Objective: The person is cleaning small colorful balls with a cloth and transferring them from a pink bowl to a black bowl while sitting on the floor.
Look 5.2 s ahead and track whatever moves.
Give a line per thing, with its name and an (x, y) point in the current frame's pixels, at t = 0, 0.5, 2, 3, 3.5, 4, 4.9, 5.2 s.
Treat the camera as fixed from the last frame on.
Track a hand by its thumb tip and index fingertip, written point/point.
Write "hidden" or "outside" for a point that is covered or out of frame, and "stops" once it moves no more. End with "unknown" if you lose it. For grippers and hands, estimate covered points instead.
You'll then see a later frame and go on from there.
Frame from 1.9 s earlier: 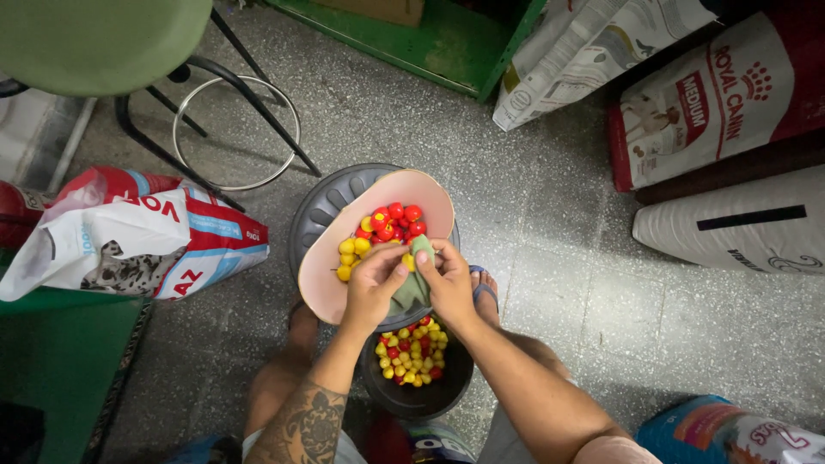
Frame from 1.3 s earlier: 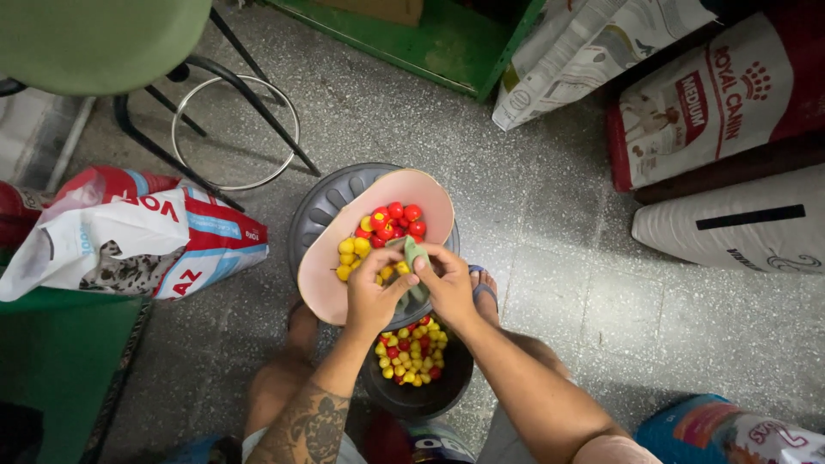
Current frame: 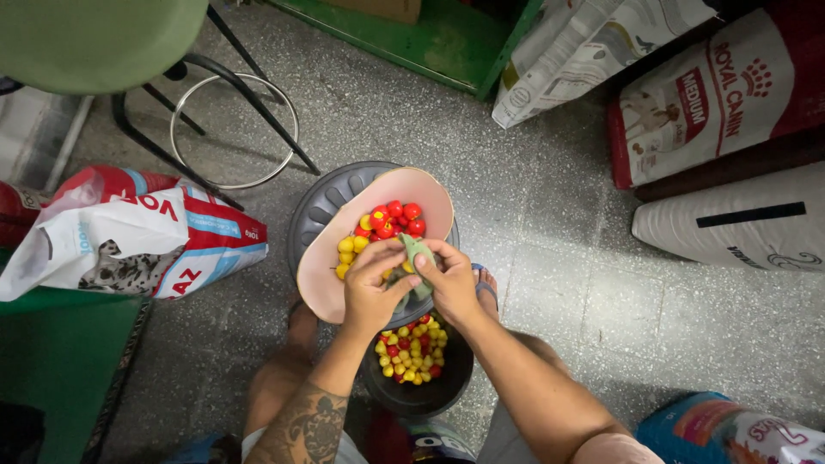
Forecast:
green cloth: (416, 263) (419, 261) (430, 266) (435, 261) (452, 298) (462, 282) outside outside
small yellow pepper: (409, 266) (410, 260) (442, 360) hidden hidden hidden hidden hidden
small red pepper with a yellow spot: (378, 219) (378, 219) (378, 219) (378, 219) (378, 219) (362, 214) outside hidden
left hand: (423, 273)/(406, 251) (417, 272)/(407, 247) (438, 359)/(442, 347) (434, 364)/(439, 345) (389, 246)/(395, 236) (369, 223)/(361, 206) outside outside
right hand: (416, 253)/(416, 245) (420, 247)/(422, 242) (447, 232)/(443, 234) (461, 231)/(459, 237) (489, 259)/(469, 260) (488, 243)/(474, 247) outside outside

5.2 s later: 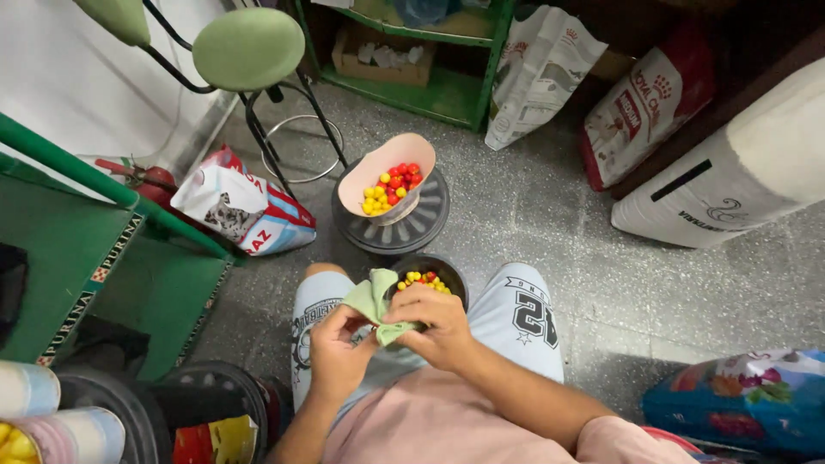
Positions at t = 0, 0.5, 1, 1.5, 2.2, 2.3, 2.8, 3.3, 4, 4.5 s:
green cloth: (379, 307) (382, 321) (394, 352) (413, 342) (407, 362) (410, 358) (414, 355) (417, 356) stops
left hand: (390, 328)/(376, 315) (398, 338)/(389, 335) (395, 358)/(399, 360) (411, 353)/(401, 340) (392, 344)/(394, 341) (408, 352)/(406, 348) (401, 358)/(409, 343) (410, 350)/(403, 340) (397, 355)/(411, 334) (424, 358)/(421, 343)
right hand: (388, 332)/(384, 319) (403, 342)/(400, 329) (407, 369)/(410, 333) (424, 331)/(423, 326) (397, 351)/(398, 330) (412, 340)/(410, 340) (414, 339)/(417, 336) (412, 337)/(419, 334) (425, 330)/(428, 332) (424, 365)/(432, 347)

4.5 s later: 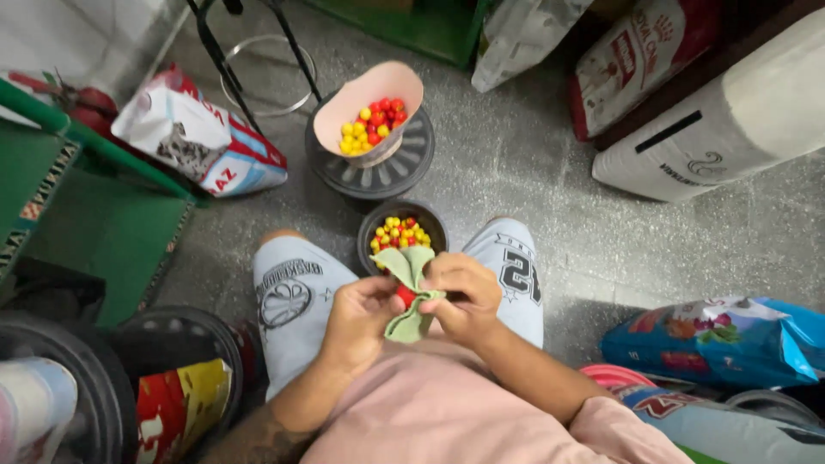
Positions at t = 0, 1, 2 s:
green cloth: (409, 291) (439, 251) (360, 122)
left hand: (411, 299)/(408, 285) (416, 286)/(398, 231) (359, 170)/(357, 164)
right hand: (416, 306)/(423, 288) (452, 239)/(461, 229) (383, 124)/(387, 114)

